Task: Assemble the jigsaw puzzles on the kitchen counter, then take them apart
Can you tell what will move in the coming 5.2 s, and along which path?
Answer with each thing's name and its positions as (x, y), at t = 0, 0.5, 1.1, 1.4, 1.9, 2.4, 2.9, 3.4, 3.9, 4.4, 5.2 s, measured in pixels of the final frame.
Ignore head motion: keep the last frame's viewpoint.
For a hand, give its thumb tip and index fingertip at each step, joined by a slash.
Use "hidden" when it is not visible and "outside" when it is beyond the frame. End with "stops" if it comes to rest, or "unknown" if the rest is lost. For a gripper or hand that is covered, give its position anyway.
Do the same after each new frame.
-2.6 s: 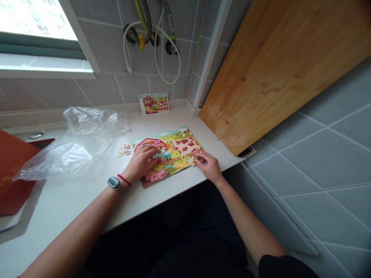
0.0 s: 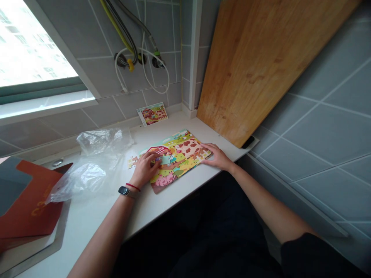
right hand: (202, 161)/(199, 145) (199, 163)/(197, 153) (199, 161)/(196, 153) (198, 161)/(197, 154) (198, 164)/(196, 152) (198, 164)/(196, 152) (193, 168)/(191, 157) (189, 168)/(187, 159) stops

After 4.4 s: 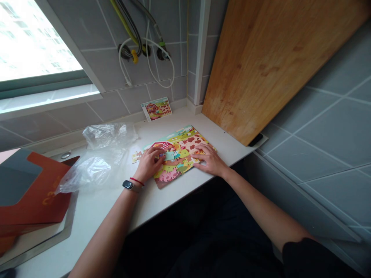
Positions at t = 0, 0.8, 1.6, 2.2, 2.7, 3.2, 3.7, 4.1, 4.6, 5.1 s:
brown and green puzzle piece: hidden hidden hidden hidden (152, 157) (151, 156) (150, 156) (152, 154) (189, 170) (195, 163)
left hand: (164, 156)/(166, 154) (164, 156)/(166, 154) (164, 156)/(165, 153) (164, 156)/(165, 153) (158, 159)/(156, 151) (151, 158)/(154, 150) (152, 160)/(152, 152) (153, 152)/(153, 150) (185, 167)/(187, 168) (181, 164)/(185, 160)
right hand: (194, 164)/(191, 157) (194, 164)/(191, 157) (193, 164)/(189, 157) (205, 150)/(202, 145) (207, 149)/(203, 148) (205, 150)/(201, 150) (204, 150)/(201, 150) (204, 150)/(201, 151) (203, 161)/(201, 167) (202, 160)/(199, 159)

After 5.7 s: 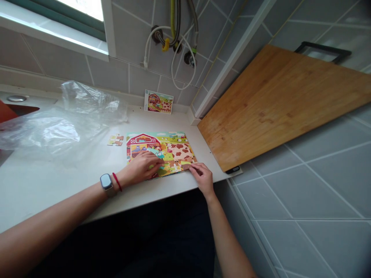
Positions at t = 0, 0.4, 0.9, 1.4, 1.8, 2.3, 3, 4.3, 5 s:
white fence puzzle piece: (115, 140) (115, 140) (115, 140) (115, 140) (115, 140) (120, 138) (126, 135) (190, 162) (185, 163)
brown and green puzzle piece: (186, 165) (188, 165) (164, 172) stops
left hand: (162, 165)/(165, 165) (158, 158)/(160, 159) (156, 157)/(158, 157) (160, 171)/(161, 166) (159, 170)/(161, 167) (127, 142)/(127, 134) (132, 134)/(130, 131) (162, 167)/(162, 169) (162, 166)/(161, 167)
right hand: (191, 168)/(189, 165) (193, 167)/(192, 165) (170, 176)/(168, 171) (169, 177)/(165, 172) (168, 178)/(163, 171) (172, 176)/(167, 173) (172, 176)/(166, 174) (189, 162)/(187, 158) (185, 166)/(181, 162)

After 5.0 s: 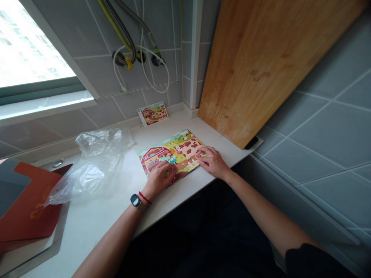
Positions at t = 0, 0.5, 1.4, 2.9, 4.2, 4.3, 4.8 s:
light blue puzzle piece: (166, 159) (166, 159) (165, 162) (188, 127) (179, 136) stops
left hand: (176, 170)/(176, 171) (173, 167)/(174, 169) (166, 165)/(163, 155) (164, 162)/(167, 156) (164, 163)/(169, 162) (164, 163)/(169, 163) (137, 153)/(140, 150)
right hand: (199, 160)/(194, 158) (209, 154)/(203, 147) (204, 157)/(198, 156) (182, 125)/(182, 126) (180, 138)/(176, 136) stops

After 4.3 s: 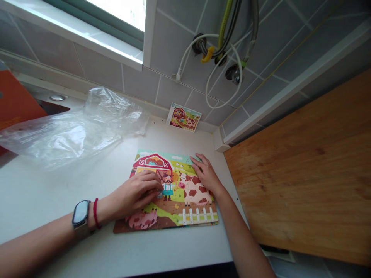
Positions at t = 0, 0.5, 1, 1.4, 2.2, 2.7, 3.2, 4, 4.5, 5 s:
farm scene jigsaw puzzle: (168, 191) (168, 191) (168, 191) (168, 191) (171, 190) (171, 187) (167, 186) (154, 186) (152, 188) (153, 193)
left hand: (157, 191)/(163, 195) (138, 155)/(144, 151) (146, 164)/(146, 155) (145, 163)/(146, 158) (147, 174)/(147, 167) (139, 170)/(137, 167) (122, 166)/(129, 169) (79, 206)/(96, 187) (72, 208)/(84, 182) (86, 255)/(106, 220)
right hand: (193, 165)/(190, 158) (193, 164)/(192, 157) (203, 171)/(201, 164) (207, 190)/(202, 181) (216, 191)/(208, 187) (212, 194)/(204, 192) (207, 193)/(200, 188) (193, 199)/(190, 187) (197, 199)/(192, 188) (184, 233)/(186, 206)

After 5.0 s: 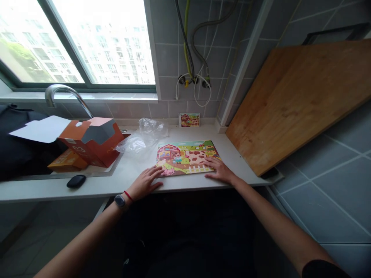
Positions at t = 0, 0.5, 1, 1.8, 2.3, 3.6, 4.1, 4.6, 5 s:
left hand: (162, 182)/(164, 171) (161, 174)/(164, 172) (162, 173)/(164, 171) (170, 174)/(174, 165) (166, 170)/(170, 165) (168, 140)/(167, 142) (171, 144)/(166, 142) (164, 150)/(163, 144) (172, 175)/(173, 157)
right hand: (205, 175)/(202, 163) (206, 168)/(201, 166) (204, 168)/(200, 165) (192, 169)/(190, 165) (191, 158)/(190, 154) (206, 138)/(203, 139) (206, 137)/(204, 139) (201, 139)/(199, 139) (196, 142)/(194, 142)

